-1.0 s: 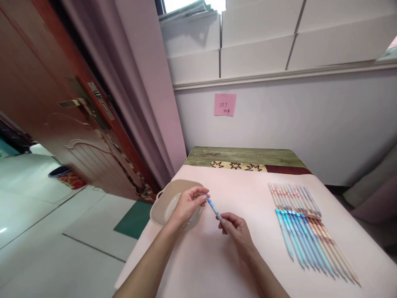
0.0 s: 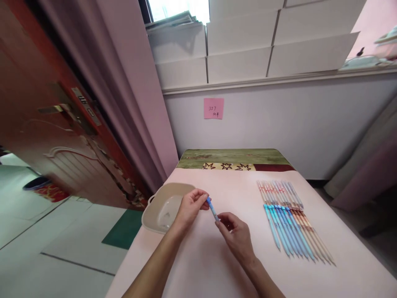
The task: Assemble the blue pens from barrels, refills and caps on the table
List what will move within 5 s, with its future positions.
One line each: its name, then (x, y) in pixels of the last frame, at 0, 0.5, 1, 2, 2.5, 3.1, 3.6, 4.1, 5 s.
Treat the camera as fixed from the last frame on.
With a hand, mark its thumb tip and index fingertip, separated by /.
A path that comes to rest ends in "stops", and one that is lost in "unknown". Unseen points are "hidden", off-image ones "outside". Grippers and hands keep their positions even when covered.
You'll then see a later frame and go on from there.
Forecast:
beige plastic basin: (167, 208) (167, 208) (167, 208) (177, 198) (180, 194) (175, 198) stops
blue pen: (216, 215) (255, 218) (264, 218) (265, 218) (265, 218) (265, 218) (265, 218) (265, 218) (269, 221)
small blue pen cap: (209, 199) (250, 202) (261, 205) (260, 203) (260, 203) (260, 203) (260, 203) (260, 203) hidden
bunch of blue and peach pens: (294, 232) (294, 232) (294, 232) (294, 232) (294, 232) (294, 232) (294, 232) (294, 232) (282, 225)
left hand: (210, 194)/(209, 197) (219, 221)/(217, 222) (222, 236)/(220, 238) (184, 221)/(189, 221) (189, 214)/(192, 214) (216, 184)/(213, 156) (218, 186)/(216, 159) (265, 217)/(258, 215) (268, 222)/(266, 217)
right hand: (219, 223)/(218, 222) (257, 227)/(257, 227) (269, 223)/(270, 224) (256, 219)/(259, 225) (252, 220)/(251, 224) (237, 185)/(238, 155) (237, 185)/(237, 158) (305, 217)/(317, 227) (286, 227)/(297, 231)

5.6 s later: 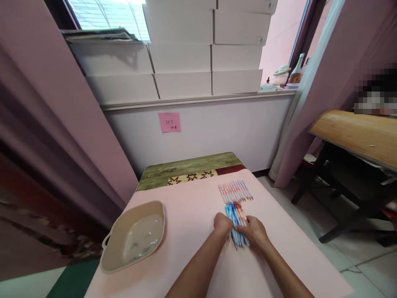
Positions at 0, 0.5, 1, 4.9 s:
bunch of blue and peach pens: (238, 223) (233, 226) (224, 223) (250, 207)
left hand: (231, 217)/(226, 215) (234, 227)/(233, 222) (223, 219)/(228, 220) (218, 217)/(221, 213)
right hand: (237, 226)/(241, 224) (233, 229)/(235, 226) (226, 236)/(225, 223) (246, 215)/(248, 204)

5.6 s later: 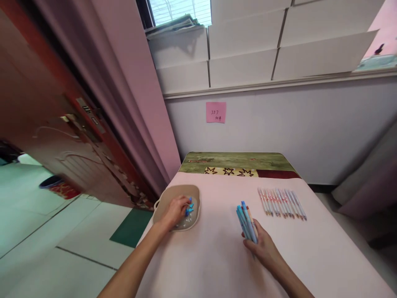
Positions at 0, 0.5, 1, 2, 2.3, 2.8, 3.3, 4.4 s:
beige plastic basin: (177, 208) (177, 208) (175, 206) (180, 221) stops
bunch of blue and peach pens: (248, 226) (225, 223) (243, 223) (239, 228) stops
peach pen: hidden hidden (240, 226) (203, 206) (191, 206) (189, 205) (189, 206) (185, 217)
blue pen: hidden hidden (229, 225) hidden hidden (215, 246) stops
left hand: (187, 205)/(193, 205) (193, 205)/(195, 201) (203, 227)/(201, 212) (203, 201)/(204, 200) (191, 201)/(190, 202) (187, 202)/(185, 202) (186, 202)/(184, 202) (177, 210)/(175, 206)
right hand: (247, 241)/(244, 224) (223, 235)/(221, 225) (241, 231)/(247, 209) (208, 211)/(206, 222) (195, 213)/(197, 218) (192, 211)/(197, 213) (196, 205)/(194, 216) (223, 205)/(222, 204)

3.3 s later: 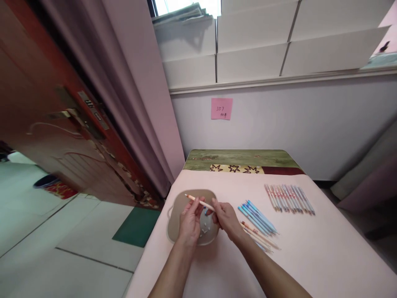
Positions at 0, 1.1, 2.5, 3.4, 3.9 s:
peach pen: (202, 203) (198, 214) (198, 214) hidden hidden
peach pen: (257, 238) (257, 238) (252, 234) (196, 209) (193, 208)
left hand: (198, 199)/(197, 199) (188, 207)/(185, 203) (194, 204)/(194, 204) (198, 203)/(197, 203) (192, 200)/(191, 199)
right hand: (210, 201)/(208, 213) (235, 201)/(234, 200) (257, 243)/(254, 240) (205, 208)/(202, 221) (203, 204)/(201, 218)

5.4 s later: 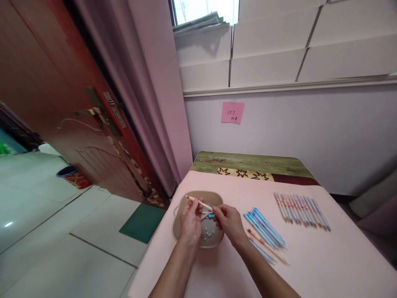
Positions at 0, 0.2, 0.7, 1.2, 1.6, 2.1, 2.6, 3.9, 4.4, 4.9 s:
peach pen: (201, 204) (203, 208) (203, 207) (205, 214) hidden hidden hidden hidden hidden hidden
blue pen: (262, 250) (262, 250) (255, 243) (251, 239) (249, 223) (205, 207) (200, 206) (201, 211) (206, 209) hidden
peach pen: (267, 248) (267, 248) (267, 248) (267, 248) (267, 248) (267, 248) (267, 248) hidden (254, 235) (212, 208)
left hand: (198, 199)/(197, 199) (191, 199)/(189, 198) (191, 213)/(190, 210) (201, 212)/(200, 212) (209, 209)/(207, 207) (204, 201)/(204, 201) (200, 200)/(201, 202) (191, 210)/(187, 207) (197, 210)/(196, 211) (214, 205)/(212, 203)
right hand: (215, 206)/(213, 215) (217, 211)/(216, 210) (213, 200)/(212, 200) (259, 243)/(259, 243) (252, 233)/(251, 234) (218, 206)/(213, 224) (209, 204)/(209, 216) (217, 205)/(215, 200) (263, 241)/(263, 244) (222, 213)/(221, 221)

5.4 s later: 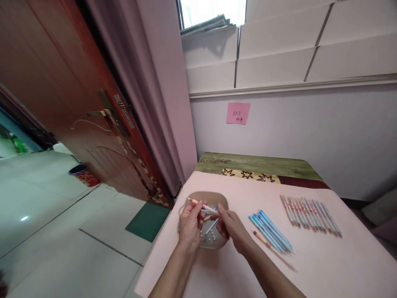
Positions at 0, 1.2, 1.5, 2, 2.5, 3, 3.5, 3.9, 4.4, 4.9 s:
peach pen: (204, 206) (208, 207) (213, 204) (213, 204) hidden hidden hidden hidden hidden hidden
peach pen: (274, 251) hidden hidden (260, 229) (209, 207) (205, 205) (208, 208) (205, 200) (204, 200) (205, 203)
left hand: (203, 202)/(204, 204) (198, 213)/(195, 211) (194, 214)/(192, 212) (205, 211)/(203, 209) (207, 201)/(207, 200) (202, 198)/(203, 199) (206, 202)/(205, 198) (203, 199)/(200, 197) (203, 199)/(200, 198) (201, 200)/(198, 199)
right hand: (216, 207)/(214, 220) (218, 206)/(217, 199) (258, 227)/(261, 230) (264, 235)/(263, 237) (221, 207)/(216, 226) (213, 208)/(213, 217) (213, 210)/(207, 223) (211, 203)/(211, 212) (213, 202)/(213, 208) (213, 206)/(216, 209)

